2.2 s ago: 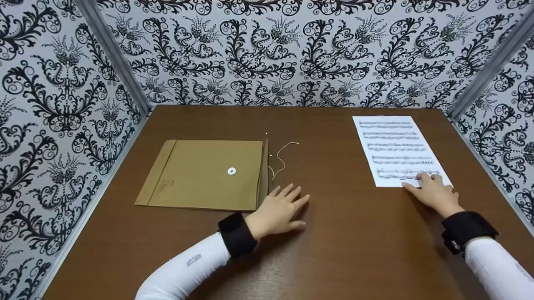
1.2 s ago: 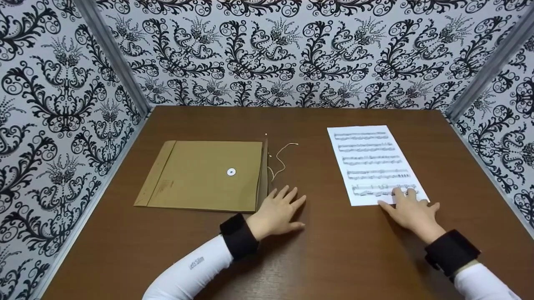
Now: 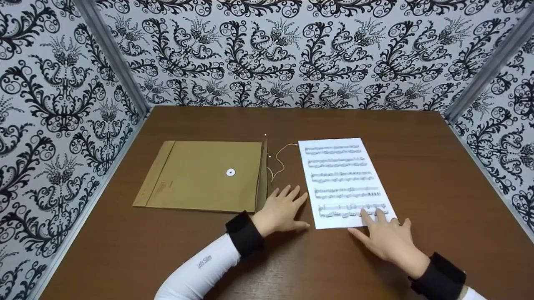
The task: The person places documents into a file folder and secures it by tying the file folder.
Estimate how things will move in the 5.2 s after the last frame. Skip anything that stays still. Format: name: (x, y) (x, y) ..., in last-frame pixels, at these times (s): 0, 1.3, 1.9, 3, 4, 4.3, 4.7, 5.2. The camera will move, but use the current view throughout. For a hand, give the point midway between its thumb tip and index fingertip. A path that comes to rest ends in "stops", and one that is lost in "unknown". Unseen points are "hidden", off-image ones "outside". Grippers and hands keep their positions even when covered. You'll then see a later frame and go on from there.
white sheet of music: (344, 180) (336, 184) (338, 185) (337, 184) (338, 183) (340, 181) (340, 175) (347, 165)
right hand: (357, 223) (353, 221) (372, 192) (373, 180) (369, 181) (371, 180) (373, 177) (380, 172)

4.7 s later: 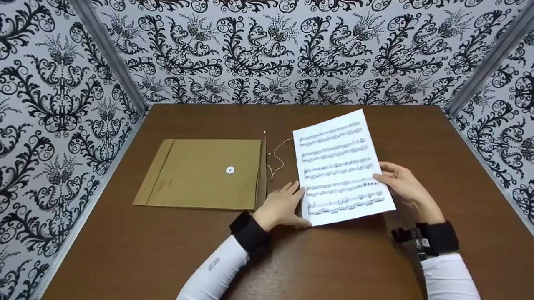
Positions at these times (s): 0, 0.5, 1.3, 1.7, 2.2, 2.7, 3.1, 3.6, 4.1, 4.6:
white sheet of music: (340, 171) (347, 161) (342, 161) (339, 158) (336, 153) (335, 161) (333, 167) (327, 174) stops
left hand: (309, 208) (316, 198) (306, 176) (303, 172) (296, 171) (287, 174) (280, 176) (274, 178) (274, 178) (276, 171)
right hand: (373, 173) (380, 168) (372, 168) (368, 168) (372, 164) (379, 161) (382, 159) (383, 161) stops

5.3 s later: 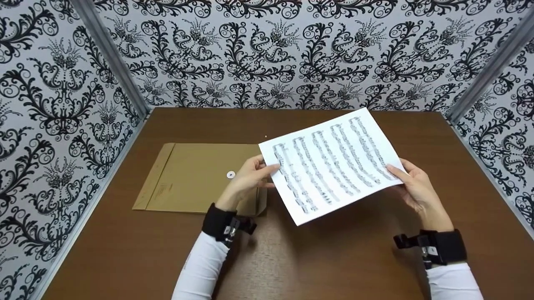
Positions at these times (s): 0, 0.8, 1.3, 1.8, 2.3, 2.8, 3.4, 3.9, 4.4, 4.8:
white sheet of music: (330, 165) (320, 161) (312, 162) (315, 168) (320, 178) (326, 184) (325, 187) (324, 181) (320, 171) (318, 171)
left hand: (282, 166) (283, 163) (273, 160) (273, 161) (279, 169) (284, 173) (284, 175) (278, 175) (261, 176) (260, 176)
right hand: (389, 165) (375, 166) (367, 171) (368, 173) (373, 173) (369, 172) (364, 183) (359, 176) (355, 169) (353, 166)

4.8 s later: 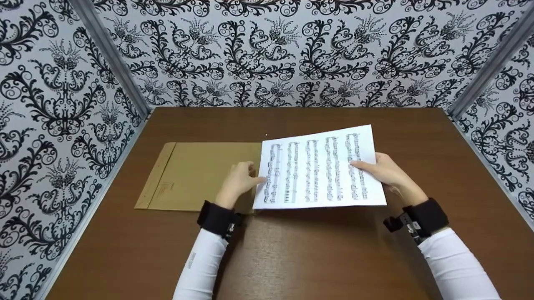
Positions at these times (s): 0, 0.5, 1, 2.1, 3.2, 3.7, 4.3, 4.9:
white sheet of music: (318, 168) (319, 170) (317, 171) (314, 169) (297, 170) (287, 173) (273, 173) (266, 173)
left hand: (261, 174) (264, 180) (261, 179) (257, 186) (255, 181) stops
right hand: (353, 163) (353, 163) (348, 161) (344, 161) (334, 167) (326, 169) (313, 168) (302, 168)

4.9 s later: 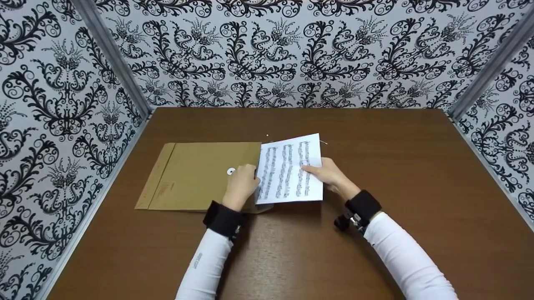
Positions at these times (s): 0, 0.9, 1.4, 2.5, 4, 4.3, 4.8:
right hand: (303, 169) (290, 168) (288, 164) (299, 172) (279, 171) (276, 171) (272, 172)

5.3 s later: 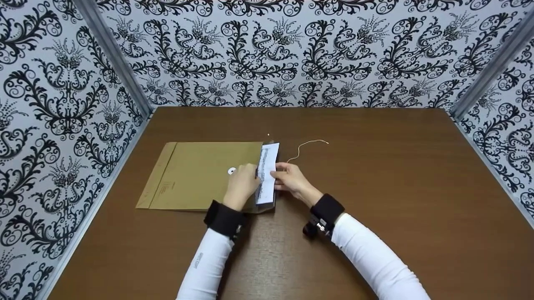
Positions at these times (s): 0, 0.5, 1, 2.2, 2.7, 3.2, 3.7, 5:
right hand: (271, 173) (269, 174) (265, 175) (258, 174) (255, 174) (252, 176) (251, 176) (270, 192)

